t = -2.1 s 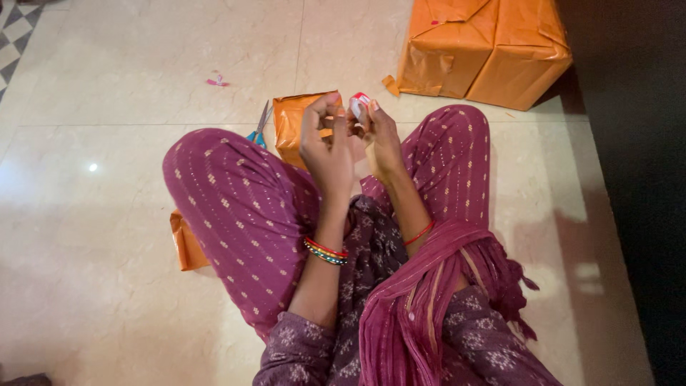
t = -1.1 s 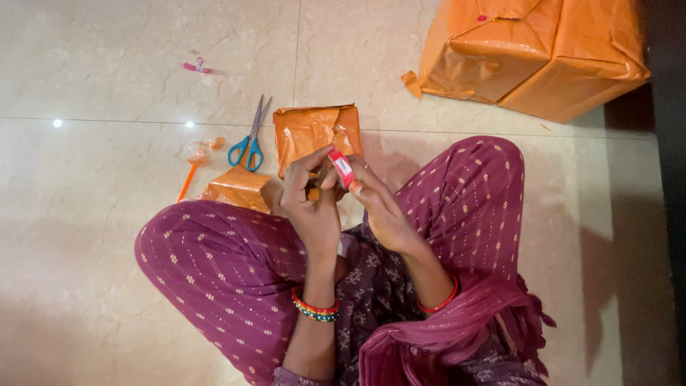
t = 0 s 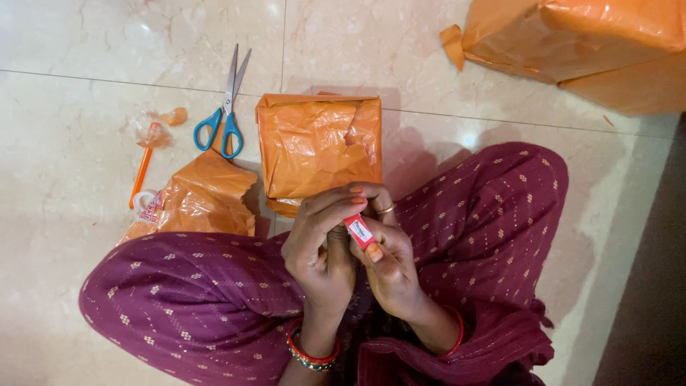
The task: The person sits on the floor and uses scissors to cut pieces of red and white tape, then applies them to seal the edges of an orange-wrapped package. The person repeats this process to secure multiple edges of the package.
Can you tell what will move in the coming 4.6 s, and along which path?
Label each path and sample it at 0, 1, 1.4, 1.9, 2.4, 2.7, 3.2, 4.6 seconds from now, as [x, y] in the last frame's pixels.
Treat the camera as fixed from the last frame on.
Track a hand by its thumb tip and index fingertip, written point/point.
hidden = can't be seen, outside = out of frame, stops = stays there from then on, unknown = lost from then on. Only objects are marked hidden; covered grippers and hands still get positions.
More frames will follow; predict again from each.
red and white tape roll: [359, 231] [362, 233] [358, 225] [359, 226] [352, 235] [361, 228] [362, 235] [382, 230]
left hand: [348, 208]/[356, 197] [341, 231]/[343, 207] [355, 250]/[340, 213] [346, 249]/[336, 218] [347, 253]/[336, 217] [351, 250]/[346, 226] [343, 245]/[347, 228] [383, 245]/[378, 229]
right hand: [375, 249]/[358, 259] [389, 256]/[352, 262] [362, 243]/[353, 235] [376, 242]/[358, 235] [368, 244]/[358, 230] [368, 238]/[361, 232] [373, 236]/[366, 237] [398, 220]/[369, 219]

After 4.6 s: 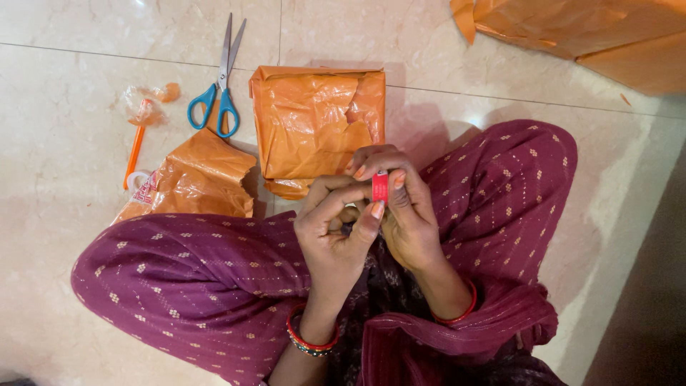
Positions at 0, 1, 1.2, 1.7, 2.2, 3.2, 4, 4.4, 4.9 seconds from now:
red and white tape roll: [379, 188] [390, 188] [385, 190] [387, 183] [363, 171] [339, 161] [334, 155] [338, 159] [319, 169]
left hand: [380, 203]/[375, 188] [385, 204]/[384, 197] [382, 202]/[380, 196] [381, 198]/[383, 188] [360, 186]/[361, 179] [349, 183]/[338, 161] [344, 180]/[337, 153] [351, 180]/[342, 160] [295, 196]/[312, 168]
right hand: [396, 176]/[366, 177] [396, 167]/[380, 173] [392, 170]/[376, 176] [396, 162]/[378, 167] [389, 162]/[387, 142] [370, 160]/[366, 148] [365, 159]/[365, 146] [366, 157]/[372, 151] [373, 153]/[362, 148]

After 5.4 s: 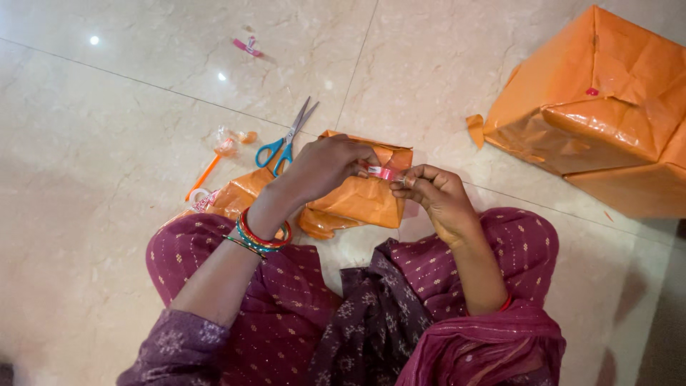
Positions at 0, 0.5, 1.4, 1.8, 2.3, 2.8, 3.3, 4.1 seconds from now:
red and white tape roll: [379, 173] [392, 159] [396, 164] [405, 153] [425, 143] [410, 185] [397, 187] [389, 185]
blue-handled scissors: [288, 139] [288, 139] [284, 128] [284, 81] [376, 161] [416, 205] [378, 171] [336, 115]
left hand: [365, 171]/[368, 164] [274, 122]/[282, 96] [280, 148]/[270, 121] [283, 118]/[285, 95] [394, 195]/[395, 160] [399, 207]/[409, 185] [387, 200]/[388, 169] [344, 148]/[355, 140]
right hand: [408, 179]/[402, 179] [417, 176]/[411, 177] [422, 174]/[417, 173] [431, 172]/[426, 172] [449, 168]/[446, 168] [430, 177]/[426, 177] [424, 188]/[415, 187] [428, 201]/[418, 205]

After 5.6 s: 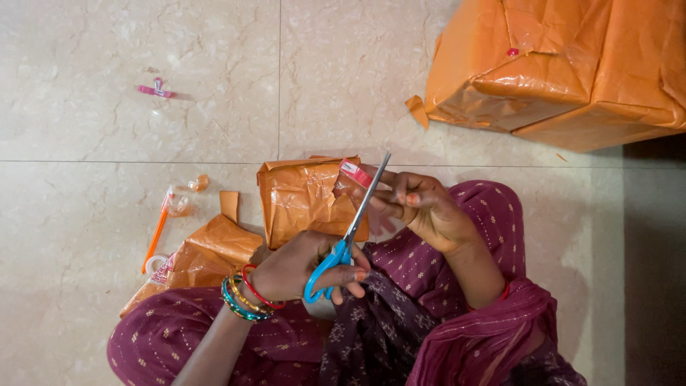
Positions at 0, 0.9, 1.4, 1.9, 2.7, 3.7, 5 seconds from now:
red and white tape roll: [355, 174] [374, 140] [322, 181] [337, 206] [346, 183] [347, 188] [355, 179]
blue-handled scissors: [345, 244] [379, 251] [351, 253] stops
left hand: [359, 276]/[363, 274] [377, 291]/[362, 240] [329, 199]/[323, 182] [330, 202]/[327, 193] [318, 201]/[327, 184] [319, 205]/[333, 173] [322, 212]/[354, 189]
right hand: [407, 196]/[407, 201] [421, 170]/[414, 174] [376, 220]/[376, 226] [349, 257]/[347, 254] [348, 233]/[347, 226] [363, 245]/[361, 246] [376, 229]/[374, 227]

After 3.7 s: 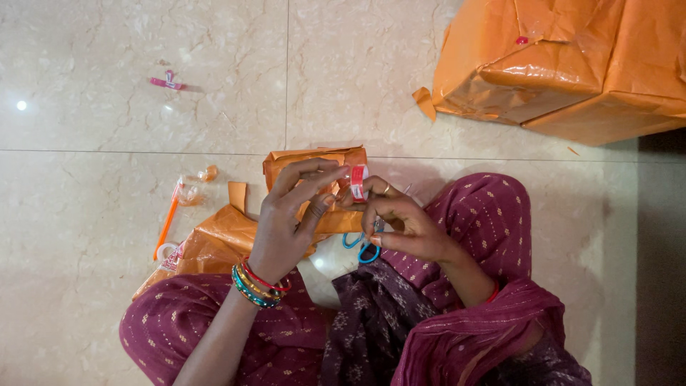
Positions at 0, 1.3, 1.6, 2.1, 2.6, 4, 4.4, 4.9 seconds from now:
red and white tape roll: [358, 181] [366, 172] [383, 164] [376, 166] [243, 127] [243, 167] stops
left hand: [330, 198]/[344, 166] [333, 205]/[365, 182] [343, 208]/[385, 180] [353, 209]/[334, 141] [267, 154]/[213, 108] [343, 199]/[350, 197] [305, 173]/[310, 167] [316, 179]/[315, 174]
right hand: [374, 239]/[371, 240] [387, 223]/[385, 221] [414, 195]/[410, 198] [402, 207]/[400, 209] [394, 190]/[392, 195] [363, 202]/[369, 164] [333, 228]/[322, 190] [334, 202]/[337, 164]

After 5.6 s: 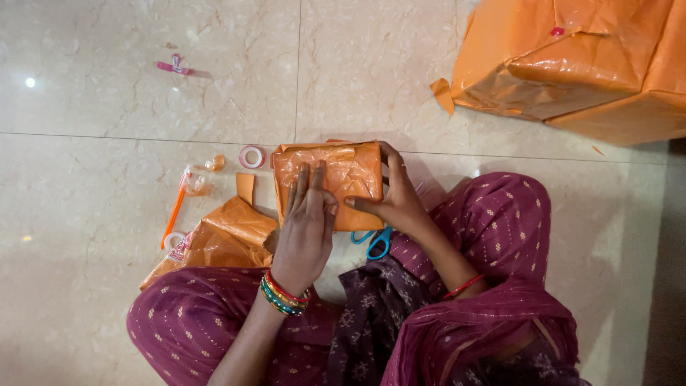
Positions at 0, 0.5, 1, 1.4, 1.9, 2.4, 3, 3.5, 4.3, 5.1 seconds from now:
left hand: [331, 206]/[325, 187] [339, 182]/[343, 174] [337, 163]/[336, 159] [341, 167]/[338, 161] [330, 160]/[328, 153] [340, 175]/[345, 171] [339, 211]/[344, 180] [287, 184]/[293, 157] [289, 168]/[265, 141] [243, 163]/[251, 153]
right hand: [349, 202]/[375, 144] [350, 192]/[370, 147] [349, 193]/[370, 147] [348, 190]/[376, 143] [353, 191]/[349, 161] [350, 193]/[350, 155] [355, 194]/[349, 155] [357, 189]/[356, 160] [352, 158]/[359, 138] [356, 157]/[346, 156]

